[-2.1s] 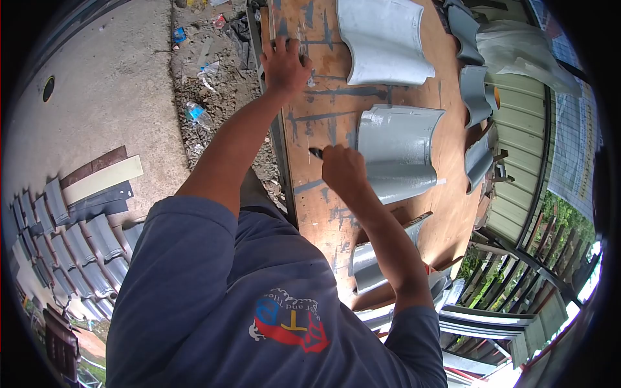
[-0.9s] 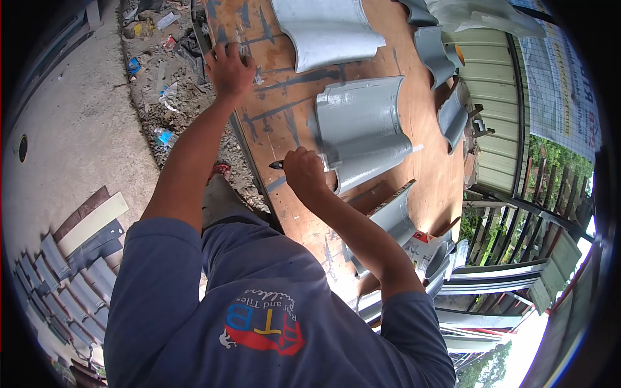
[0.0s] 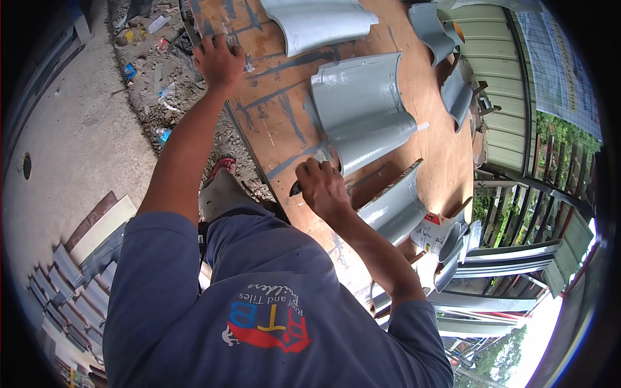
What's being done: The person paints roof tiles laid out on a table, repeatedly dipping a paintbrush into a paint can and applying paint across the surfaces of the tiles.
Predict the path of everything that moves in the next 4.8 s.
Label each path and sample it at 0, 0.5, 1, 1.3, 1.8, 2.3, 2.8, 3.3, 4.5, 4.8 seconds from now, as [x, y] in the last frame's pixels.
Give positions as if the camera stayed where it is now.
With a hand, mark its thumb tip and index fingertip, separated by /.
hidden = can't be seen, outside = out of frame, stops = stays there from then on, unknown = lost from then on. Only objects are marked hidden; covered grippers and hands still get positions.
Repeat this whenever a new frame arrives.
paintbrush with yellow and black handle: [312, 175] [337, 203] [332, 195] [335, 202] [342, 188] [342, 209] [320, 153] [308, 164] [404, 158] [439, 139]
right hand: [305, 179]/[306, 173] [331, 217]/[333, 213] [327, 211]/[328, 205] [338, 213]/[334, 203] [337, 202]/[337, 195] [334, 224]/[335, 222] [314, 173]/[316, 170] [299, 180]/[302, 176] [404, 159]/[405, 154] [438, 139]/[441, 137]

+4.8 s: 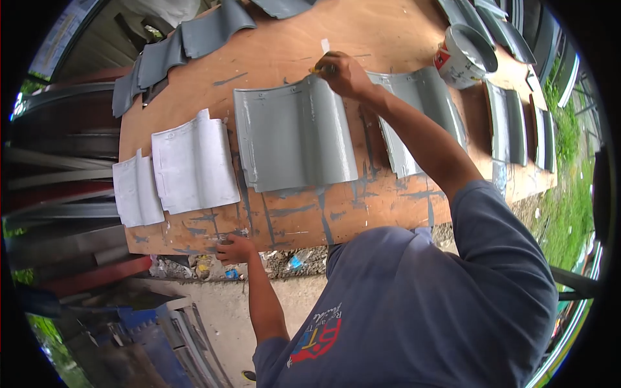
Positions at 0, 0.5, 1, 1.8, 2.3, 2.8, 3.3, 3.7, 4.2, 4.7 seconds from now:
paintbrush with yellow and black handle: [321, 70] [358, 133] [362, 170] [289, 112] [275, 94] [274, 75] [261, 117] [261, 144] [241, 85] [255, 155]
right hand: [320, 72]/[318, 67] [357, 139]/[356, 131] [366, 176]/[364, 168] [292, 119]/[291, 118] [284, 94]/[282, 91] [276, 76]/[278, 76] [262, 118]/[261, 112] [264, 152]/[259, 145] [241, 88]/[240, 81] [258, 164]/[253, 156]

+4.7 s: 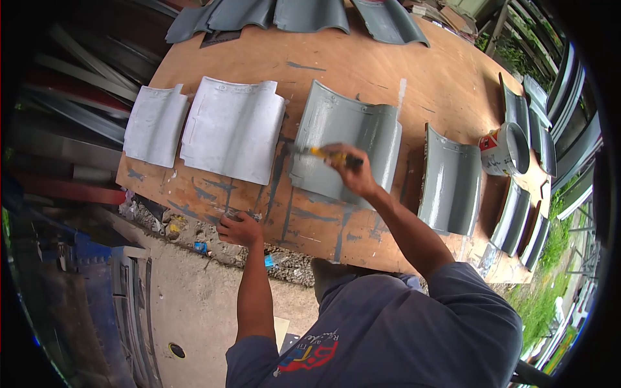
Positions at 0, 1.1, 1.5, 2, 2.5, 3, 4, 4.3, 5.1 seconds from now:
paintbrush with yellow and black handle: [324, 153] [322, 154] [343, 82] [397, 222] [534, 248] [548, 185] [546, 174] [542, 196] [389, 263]
bucket of gray paint: [505, 150] [505, 150] [505, 150] [505, 150] [505, 150] [505, 150] [520, 161] [505, 193] [331, 253]
left hand: [236, 214]/[222, 217] [237, 215]/[223, 217] [237, 215]/[223, 218] [238, 214]/[221, 214] [382, 138]/[373, 131] [501, 123]/[493, 129] [521, 139]/[517, 152] [500, 182]/[499, 193] [271, 265]/[284, 270]
right hand: [324, 163]/[321, 153] [324, 155]/[325, 148] [338, 85]/[339, 80] [393, 233]/[394, 221] [534, 251]/[533, 247] [547, 183]/[544, 182] [553, 177]/[541, 173] [556, 201]/[544, 193] [390, 265]/[384, 260]

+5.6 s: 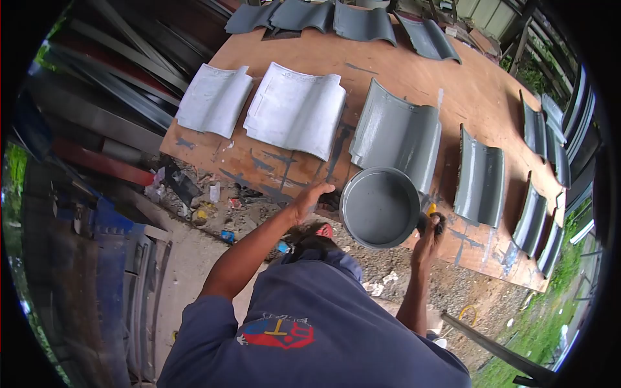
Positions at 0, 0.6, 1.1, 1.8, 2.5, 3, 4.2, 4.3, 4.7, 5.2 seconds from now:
paintbrush with yellow and black handle: [433, 213] [464, 255] [400, 261] [370, 201] [375, 186] [289, 75] [268, 65] [272, 71] [274, 70] [261, 69]
white curved roof tile: [295, 110] [298, 108] [300, 113] [291, 106] [276, 118] [268, 113] stops
left hand: [333, 185]/[340, 192] [330, 122]/[316, 100] [324, 101]/[321, 87] [252, 118]/[245, 99] [243, 138]/[244, 135] [210, 149]/[210, 143] stops
right hand: [437, 218]/[430, 215] [474, 277]/[464, 267] [410, 272]/[413, 269] [384, 196]/[381, 202] [385, 199]/[388, 193] [287, 74]/[290, 74] [269, 59]/[272, 62] [272, 68]/[276, 70] [269, 70]/[274, 69] [263, 70]/[265, 66]

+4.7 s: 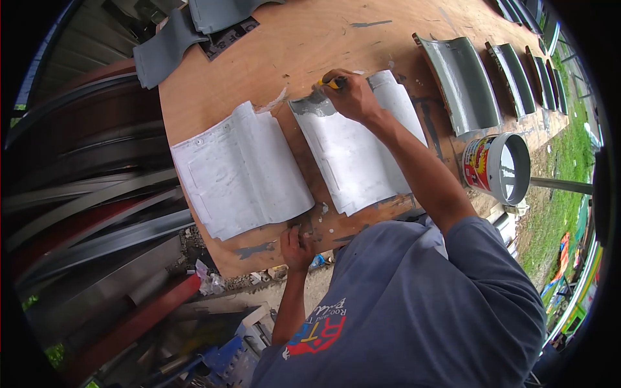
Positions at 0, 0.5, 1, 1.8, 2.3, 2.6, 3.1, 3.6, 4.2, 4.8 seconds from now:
paintbrush with yellow and black handle: [328, 85] [316, 95] [359, 76] [367, 74] [362, 72] [366, 72] [386, 65] [389, 75] [398, 85] [554, 173]
right hand: [322, 89]/[324, 84] [322, 94]/[318, 87] [365, 80]/[360, 76] [367, 70]/[373, 70] [359, 75]/[365, 73] [359, 73]/[369, 73] [377, 61]/[386, 65] [386, 76]/[384, 74] [398, 90]/[394, 81] [564, 168]/[556, 163]

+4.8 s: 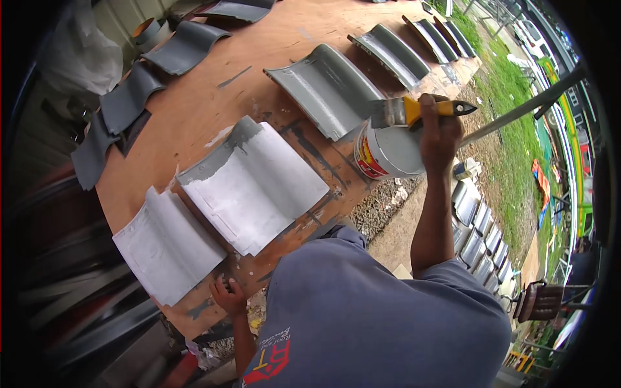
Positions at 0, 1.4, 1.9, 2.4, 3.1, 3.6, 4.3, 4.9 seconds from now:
paintbrush with yellow and black handle: [417, 111] [430, 122] [217, 172] [230, 205] [240, 206] [226, 167] [220, 204] [206, 202]
right hand: [424, 96]/[417, 99] [445, 120]/[437, 120] [216, 180]/[214, 174] [231, 211]/[227, 208] [240, 213]/[239, 207] [225, 160]/[226, 159] [223, 210]/[216, 205] [211, 205]/[201, 201]

